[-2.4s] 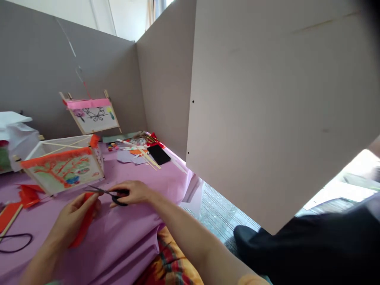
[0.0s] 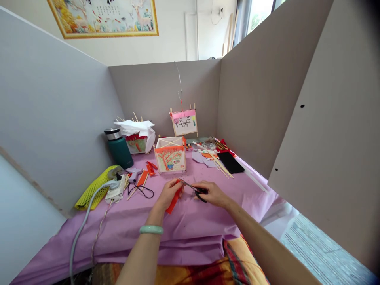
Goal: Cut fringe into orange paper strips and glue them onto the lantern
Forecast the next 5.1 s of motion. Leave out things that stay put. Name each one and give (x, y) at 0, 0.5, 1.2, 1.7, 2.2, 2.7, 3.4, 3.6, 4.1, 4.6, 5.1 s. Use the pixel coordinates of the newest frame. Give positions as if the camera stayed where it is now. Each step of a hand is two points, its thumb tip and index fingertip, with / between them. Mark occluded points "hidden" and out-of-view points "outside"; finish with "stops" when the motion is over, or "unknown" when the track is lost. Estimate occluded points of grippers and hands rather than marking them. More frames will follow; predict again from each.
black-handled scissors: (194, 189) (196, 190) (197, 189) (193, 184) (188, 192) (187, 194) (187, 195) (187, 193) (183, 162) (192, 190) (188, 193)
orange paper strip: (174, 199) (174, 200) (173, 199) (172, 174) (164, 179) (164, 181) (163, 182) (162, 181) (154, 165) (164, 182) (163, 181)
left hand: (184, 182)/(185, 185) (184, 183)/(186, 187) (182, 181)/(184, 182) (184, 182)/(183, 177) (175, 174)/(177, 179) (178, 175)/(179, 180) (177, 175)/(179, 180) (176, 175)/(178, 180) (168, 156)/(168, 160) (178, 176)/(180, 179) (179, 175)/(180, 179)
right hand: (195, 197)/(190, 187) (196, 197)/(191, 188) (197, 196)/(192, 187) (189, 186)/(188, 179) (184, 198)/(184, 188) (183, 199)/(182, 191) (183, 199)/(182, 190) (183, 199)/(183, 192) (179, 164)/(181, 160) (187, 193)/(187, 186) (185, 199)/(184, 195)

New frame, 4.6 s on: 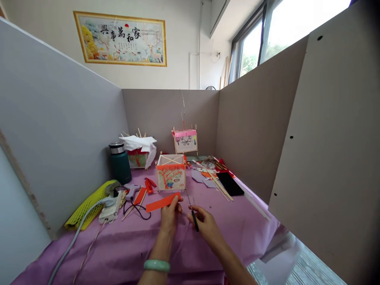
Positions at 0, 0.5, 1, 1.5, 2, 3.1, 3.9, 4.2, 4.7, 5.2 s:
black-handled scissors: (192, 212) (188, 216) (187, 218) (188, 217) (187, 218) (187, 218) (190, 216) (185, 180) (175, 180) (168, 180)
orange paper strip: (163, 202) (163, 201) (163, 201) (163, 201) (163, 202) (164, 202) (160, 203) (162, 203) (159, 205) (157, 207)
left hand: (178, 195)/(180, 199) (179, 195)/(180, 200) (179, 195)/(182, 199) (180, 195)/(183, 199) (179, 195)/(182, 199) (179, 195)/(182, 199) (175, 195)/(175, 196) (177, 195)/(177, 196) (174, 195)/(174, 198) (170, 198)/(171, 199)
right hand: (188, 215)/(187, 208) (184, 223)/(184, 217) (184, 222)/(183, 216) (185, 222)/(184, 215) (184, 221)/(183, 215) (185, 222)/(183, 215) (186, 218)/(185, 212) (185, 184)/(184, 179) (177, 186)/(174, 178) (170, 185)/(167, 178)

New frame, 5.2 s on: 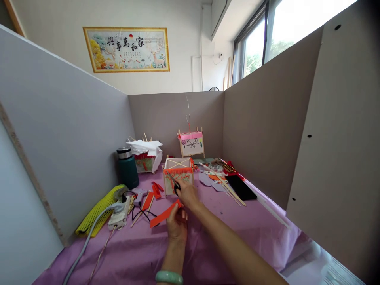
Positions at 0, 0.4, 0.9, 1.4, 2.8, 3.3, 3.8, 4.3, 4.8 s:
black-handled scissors: (175, 184) (174, 185) (182, 184) (182, 185) (200, 190) (199, 182) (201, 184) (206, 207) (205, 211)
orange paper strip: (166, 214) (165, 214) (166, 214) (167, 213) (166, 211) (174, 212) (181, 214) (188, 215) (181, 210)
right hand: (178, 190)/(174, 182) (176, 190)/(172, 182) (180, 188)/(180, 181) (182, 190)/(180, 183) (197, 194)/(198, 188) (197, 185)/(197, 178) (197, 186)/(198, 181) (203, 212)/(202, 204) (201, 212)/(201, 206)

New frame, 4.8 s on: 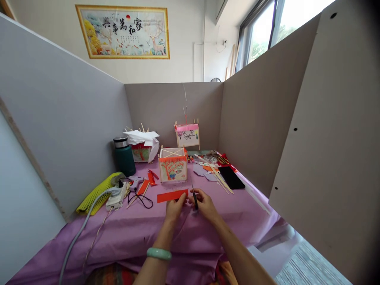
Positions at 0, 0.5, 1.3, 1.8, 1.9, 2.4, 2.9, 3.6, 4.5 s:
black-handled scissors: (194, 196) (193, 192) (190, 190) (199, 186) (199, 189) (201, 191) (198, 186) (194, 189) (199, 186)
orange paper strip: (172, 195) (165, 190) (168, 188) (178, 186) (179, 194) (189, 195) (179, 191) (186, 197) (180, 188)
left hand: (186, 193)/(187, 197) (179, 187)/(182, 191) (182, 188)/(180, 193) (160, 185)/(171, 186) (158, 184)/(168, 184) (188, 193)/(189, 195) (179, 191)/(180, 194) (186, 194)/(185, 198) (191, 189)/(190, 193)
right hand: (190, 196)/(191, 192) (189, 195)/(188, 192) (183, 193)/(187, 186) (193, 191)/(195, 184) (194, 193)/(195, 186) (195, 195)/(196, 188) (198, 194)/(196, 185) (190, 195)/(193, 188) (194, 188)/(199, 184)

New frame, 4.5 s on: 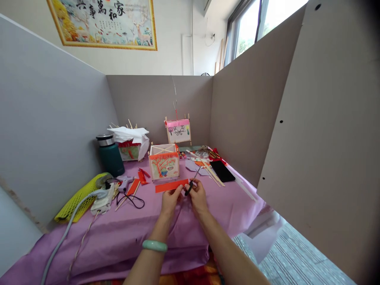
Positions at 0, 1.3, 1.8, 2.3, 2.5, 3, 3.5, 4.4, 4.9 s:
orange paper strip: (172, 185) (161, 184) (161, 184) (161, 184) (162, 184) (163, 184) (164, 184) stops
left hand: (183, 186)/(183, 190) (173, 182)/(173, 185) (174, 182)/(174, 185) (174, 182)/(175, 186) (174, 182)/(176, 186) (175, 182)/(176, 186) (176, 183)/(178, 187) stops
right hand: (186, 185)/(191, 180) (180, 191)/(184, 179) (183, 190)/(186, 180) (196, 189)/(197, 186) (198, 189)/(198, 190) (200, 187)/(198, 185) (199, 188)/(198, 188) stops

